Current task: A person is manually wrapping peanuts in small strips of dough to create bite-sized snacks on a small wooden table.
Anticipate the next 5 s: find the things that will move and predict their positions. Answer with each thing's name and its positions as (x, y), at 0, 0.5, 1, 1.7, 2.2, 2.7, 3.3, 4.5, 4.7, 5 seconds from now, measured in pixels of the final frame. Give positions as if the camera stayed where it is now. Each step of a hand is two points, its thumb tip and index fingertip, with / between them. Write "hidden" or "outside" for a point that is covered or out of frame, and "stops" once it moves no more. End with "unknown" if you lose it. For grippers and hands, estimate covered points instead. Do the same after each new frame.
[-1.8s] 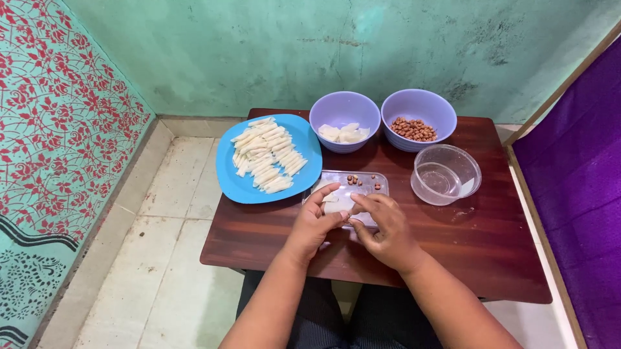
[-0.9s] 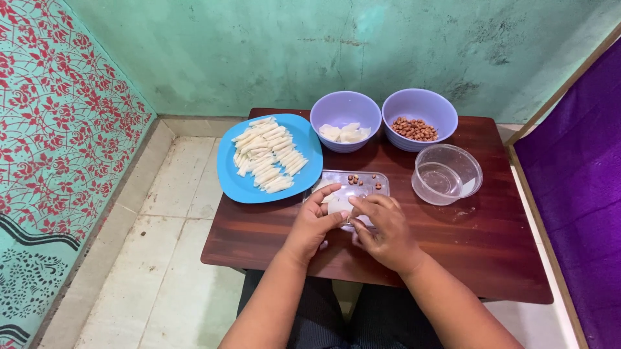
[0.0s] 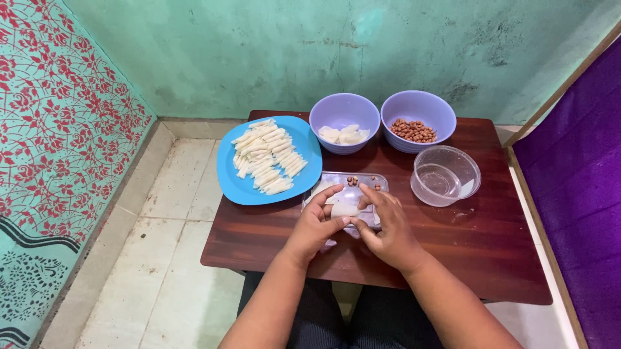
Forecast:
left hand: (348, 223)/(340, 186) (347, 220)/(337, 186) (340, 211)/(336, 186) (347, 220)/(338, 186) (343, 215)/(335, 186) (348, 221)/(336, 184) (345, 217)/(334, 182) (350, 230)/(340, 185) (350, 230)/(341, 185) (349, 224)/(344, 185)
right hand: (353, 219)/(360, 184) (351, 224)/(347, 198) (353, 221)/(348, 198) (352, 221)/(346, 199) (355, 224)/(345, 200) (355, 223)/(348, 192) (352, 224)/(344, 200) (354, 218)/(352, 192) (353, 217)/(356, 189) (359, 213)/(359, 185)

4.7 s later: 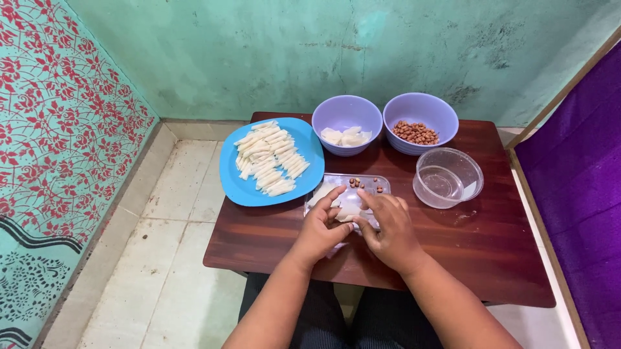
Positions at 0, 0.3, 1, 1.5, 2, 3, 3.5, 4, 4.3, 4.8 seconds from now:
small white dough wrapper for a peanut roll: (347, 213) (348, 214) (348, 215) (348, 216) (350, 214) (352, 214) (353, 212) (325, 201) (281, 183) (267, 187)
left hand: (351, 230)/(342, 185) (350, 225)/(345, 186) (351, 222)/(347, 190) (352, 221)/(354, 203) (353, 221)/(354, 207) (352, 221)/(353, 211) (351, 219)/(353, 211) (316, 209)/(317, 199) (265, 191)/(268, 182) (249, 189)/(253, 187)
right hand: (354, 217)/(357, 189) (360, 214)/(360, 185) (359, 227)/(361, 184) (359, 226)/(361, 185) (357, 221)/(365, 183) (363, 218)/(371, 180) (357, 222)/(365, 178) (323, 211)/(320, 167) (277, 188)/(273, 150) (266, 186)/(256, 160)

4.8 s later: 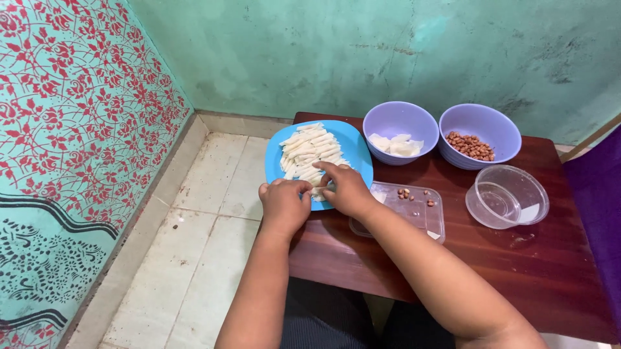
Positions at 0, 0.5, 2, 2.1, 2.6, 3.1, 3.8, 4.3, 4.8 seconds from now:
small white dough wrapper for a peanut roll: (316, 191) (315, 190) (329, 194) stops
square white dough wrapper: hidden hidden hidden hidden (388, 213) (416, 234) (427, 241) (427, 251) (415, 238)
left hand: (308, 193)/(312, 192) (301, 194)/(306, 192) (378, 222)/(383, 213) (380, 221)/(383, 211) (388, 221)/(385, 219) (404, 226)/(405, 223) (413, 233)/(418, 243) (419, 236)/(419, 239) (412, 233)/(411, 230)
right hand: (325, 192)/(317, 165) (320, 190)/(316, 188) (410, 225)/(405, 217) (419, 230)/(415, 224) (419, 236)/(417, 229) (422, 237)/(425, 220) (432, 243)/(428, 239) (432, 246)/(427, 241) (443, 226)/(443, 216)

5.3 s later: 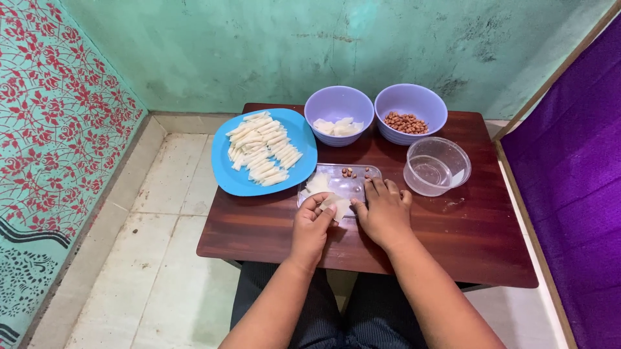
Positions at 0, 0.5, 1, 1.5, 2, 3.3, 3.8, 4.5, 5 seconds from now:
square white dough wrapper: (338, 207) (336, 205) (341, 196) stops
purple bowl of peanuts: (410, 113) (410, 113) (411, 114) (421, 90) (358, 199) (365, 227) stops
left hand: (332, 209)/(330, 197) (336, 211)/(332, 195) (340, 192)/(344, 170) (318, 194)/(323, 181) (332, 219)/(331, 196) (350, 241)/(353, 226) (351, 230)/(353, 225) (342, 217)/(349, 208) (343, 225)/(356, 208)
right hand: (354, 202)/(366, 185) (363, 200)/(368, 182) (396, 144)/(404, 127) (416, 123)/(417, 124) (366, 252)/(369, 237) (373, 264)/(368, 228) (377, 228)/(364, 233) (371, 228)/(362, 212) (365, 233)/(360, 231)

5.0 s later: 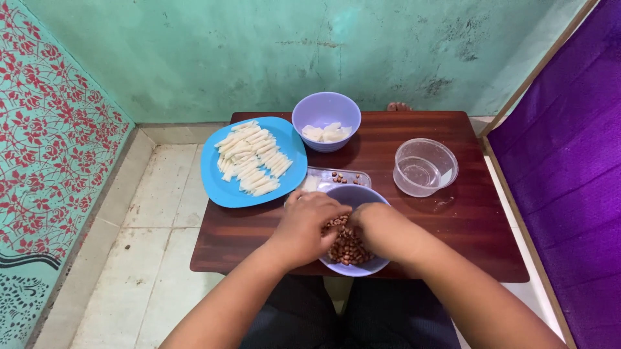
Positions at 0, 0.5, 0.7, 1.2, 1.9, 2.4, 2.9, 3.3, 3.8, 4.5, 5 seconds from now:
purple bowl of peanuts: (353, 231) (345, 226) (317, 225) (295, 229) (358, 145) (405, 93) (400, 110) stops
purple bowl for dough wrappers: (326, 121) (326, 121) (326, 121) (326, 121) (326, 121) (329, 110) (330, 109) (330, 101) (363, 160) (374, 242) (372, 239)
bunch of white dough wrappers: (326, 133) (326, 133) (326, 133) (326, 133) (326, 133) (326, 133) (326, 133) (330, 122) (357, 179) (354, 250) (360, 260)
small handful of peanuts: hidden (366, 198) (371, 180) (353, 189) (359, 186) stops
left hand: (336, 230)/(348, 212) (312, 212)/(315, 197) (280, 218)/(286, 201) (255, 224)/(262, 211) (304, 139)/(306, 132) (314, 128)/(290, 118) (311, 129)/(288, 110) (308, 124)/(289, 105) (322, 178)/(315, 137) (332, 244)/(326, 210) (330, 242)/(327, 210)
right hand: (359, 236)/(354, 234) (365, 210)/(355, 204) (368, 191)/(362, 182) (354, 192)/(348, 189) (399, 146)/(392, 127) (439, 100)/(441, 88) (434, 112)/(436, 96) (422, 112)/(436, 95) (418, 156)/(414, 144) (372, 274)/(347, 228) (368, 259)/(358, 260)

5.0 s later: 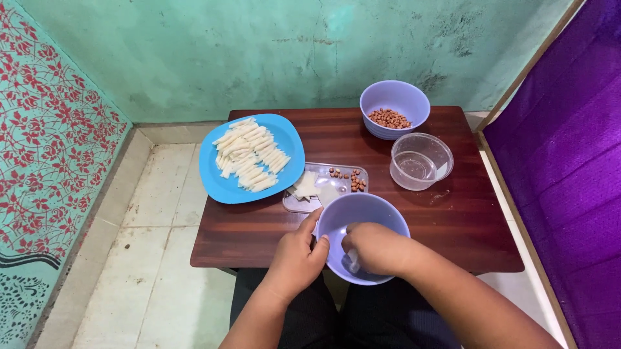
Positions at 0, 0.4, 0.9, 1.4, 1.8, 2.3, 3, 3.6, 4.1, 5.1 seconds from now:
purple bowl for dough wrappers: (362, 238) (352, 220) (347, 178) (338, 173) (312, 121) (321, 101) stops
bunch of white dough wrappers: (353, 258) (375, 205) (344, 201) (337, 189) (365, 169) (334, 202) (348, 194) (327, 178) (331, 179) (331, 182)
clear rectangular plastic lid: (326, 188) (326, 188) (326, 188) (326, 188) (326, 188) (326, 188) (332, 174) (343, 170) stops
single white dough piece: hidden hidden hidden hidden hidden hidden (317, 213) (317, 214) (317, 179) hidden
left hand: (322, 241)/(319, 210) (310, 227)/(312, 196) (305, 184)/(302, 153) (299, 179)/(296, 150) (280, 130)/(273, 107) (296, 110)/(291, 97) (302, 188)/(295, 186) (314, 211)/(305, 203) (317, 181)/(313, 184) (335, 161)/(341, 152)
right hand: (360, 257)/(350, 259) (383, 210)/(370, 202) (360, 203)/(342, 194) (346, 192)/(335, 182) (367, 170)/(358, 163) (333, 205)/(328, 198) (356, 199)/(345, 198) (350, 178)/(336, 164) (359, 160)/(352, 155) (342, 163)/(338, 158)

